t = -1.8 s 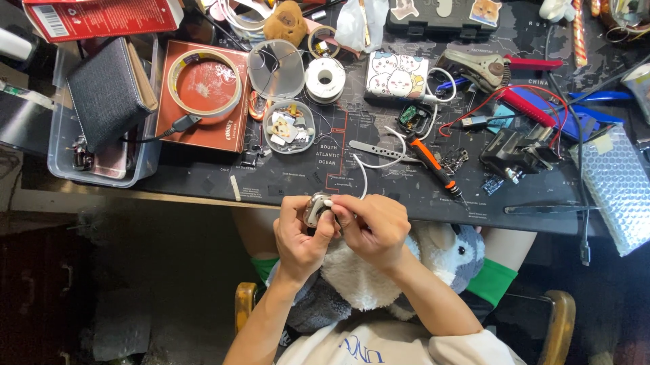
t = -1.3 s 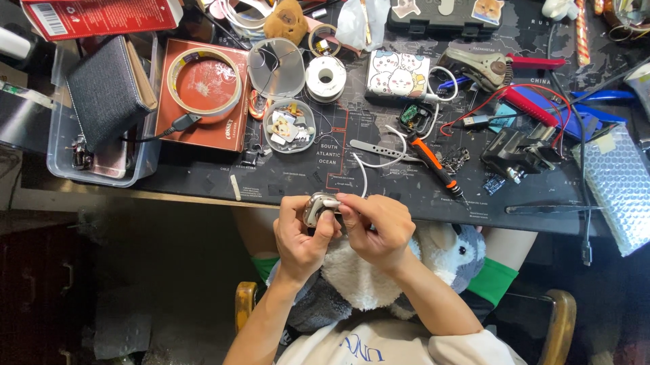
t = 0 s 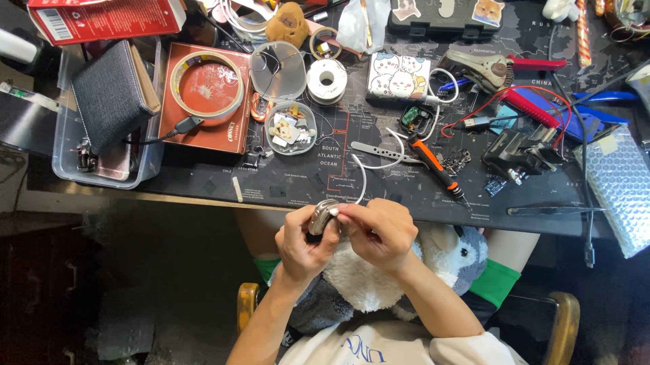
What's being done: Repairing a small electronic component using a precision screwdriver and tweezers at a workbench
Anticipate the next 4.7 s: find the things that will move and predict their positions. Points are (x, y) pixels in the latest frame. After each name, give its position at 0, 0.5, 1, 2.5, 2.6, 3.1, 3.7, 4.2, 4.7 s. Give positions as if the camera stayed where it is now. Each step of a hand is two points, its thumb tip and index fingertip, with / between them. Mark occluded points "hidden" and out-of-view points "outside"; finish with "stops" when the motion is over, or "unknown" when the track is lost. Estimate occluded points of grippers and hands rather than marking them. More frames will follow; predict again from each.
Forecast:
silver smartwatch body: (322, 217) (320, 215) (323, 211) (321, 211) (322, 211) (322, 216) (319, 216) (311, 212) (289, 203)
left hand: (333, 219)/(319, 213) (334, 217)/(320, 211) (335, 215)/(320, 209) (335, 216)/(321, 203) (333, 216)/(323, 202) (332, 221)/(328, 206) (331, 220)/(326, 206) (320, 211)/(315, 209) (287, 207)/(295, 192)
right hand: (341, 211)/(339, 207) (340, 211)/(337, 205) (344, 207)/(342, 200) (338, 208)/(336, 198) (338, 209)/(335, 195) (337, 211)/(337, 206) (335, 214)/(335, 204) (354, 200)/(350, 196) (327, 178)/(322, 175)

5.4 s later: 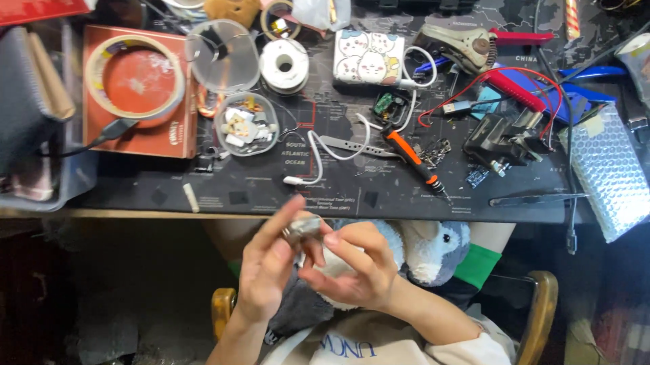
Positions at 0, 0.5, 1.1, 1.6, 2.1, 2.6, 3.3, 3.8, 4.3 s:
silver smartwatch body: (303, 229) (322, 248) (325, 235) (327, 238) (326, 257) (328, 266) (324, 262) (328, 258) (339, 254)
left hand: (284, 245)/(300, 203) (325, 266)/(340, 235) (314, 234)/(337, 219) (329, 267)/(337, 216) (326, 279)/(335, 230) (327, 279)/(339, 234) (323, 288)/(335, 230) (323, 282)/(337, 221) (332, 279)/(337, 221)
right hand: (304, 272)/(330, 241) (327, 262)/(341, 241) (329, 250)/(337, 230) (333, 255)/(342, 224) (325, 267)/(337, 247) (328, 280)/(342, 262) (326, 276)/(337, 249) (328, 279)/(341, 265) (339, 270)/(366, 254)

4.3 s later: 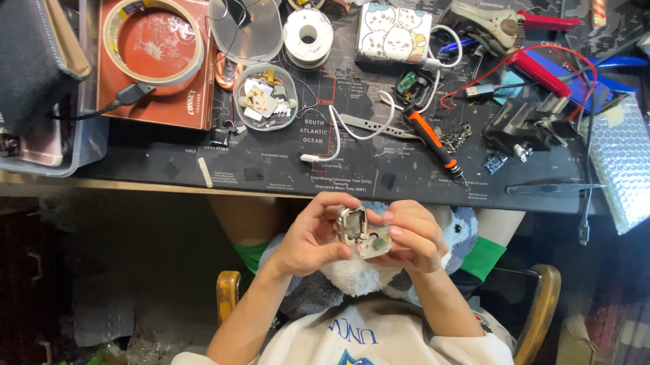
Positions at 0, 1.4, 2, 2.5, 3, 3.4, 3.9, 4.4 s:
silver smartwatch body: (362, 232) (365, 233) (340, 202) (338, 197) (342, 188) (338, 186) (341, 192) (341, 192)
silver perforated tweezers: (375, 127) (375, 127) (375, 127) (375, 127) (375, 127) (375, 127) (362, 126) (429, 136)
left hand: (355, 255)/(359, 200) (355, 248)/(357, 239) (338, 220)/(340, 204) (332, 216)/(343, 203) (334, 211)/(341, 196) (341, 208)/(334, 186) (344, 213)/(335, 193) (343, 214)/(336, 193)
right hand: (361, 247)/(389, 233) (382, 241)/(397, 215) (384, 149)/(386, 146) (390, 151)/(388, 158) (391, 160)/(402, 161) (421, 130)/(406, 117) (383, 115)/(398, 126) (462, 148)/(449, 130)

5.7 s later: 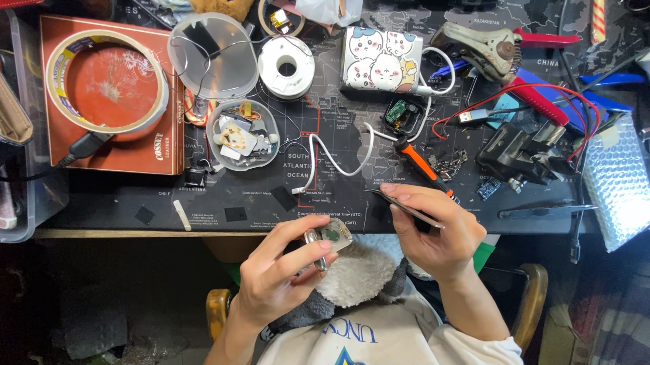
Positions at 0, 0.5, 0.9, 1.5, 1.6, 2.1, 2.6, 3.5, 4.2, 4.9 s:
silver perforated tweezers: (410, 210) (408, 216) (416, 222) (418, 228) (417, 228) (412, 233) (416, 218) (407, 228) (402, 202) (394, 217)
left hand: (332, 255)/(323, 246) (331, 255)/(324, 246) (332, 254)/(324, 246) (327, 250)/(335, 242) stops
right hand: (396, 204)/(404, 200) (393, 209)/(402, 203) (399, 214)/(409, 211) (388, 226)/(405, 221) (385, 227)/(403, 221) (380, 231)/(397, 224) (385, 222)/(401, 218) (378, 229)/(394, 219) (375, 209)/(384, 203) (367, 217)/(375, 210)

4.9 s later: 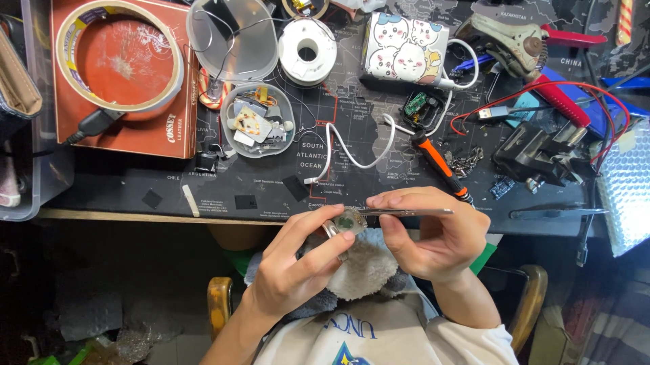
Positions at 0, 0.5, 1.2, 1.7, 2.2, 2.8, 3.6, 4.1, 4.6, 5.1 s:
silver perforated tweezers: (409, 212) (412, 214) (405, 219) (403, 216) (397, 234) (382, 247) (384, 248) (385, 255) (385, 257) (409, 255)
right hand: (384, 210)/(393, 204) (387, 211)/(397, 206) (379, 216)/(389, 211) (377, 213)/(387, 208) (388, 225)/(378, 217) (380, 224)/(368, 226) (384, 231)/(369, 227) (379, 228)/(368, 231) (379, 230)/(368, 233) (386, 240)/(387, 235)

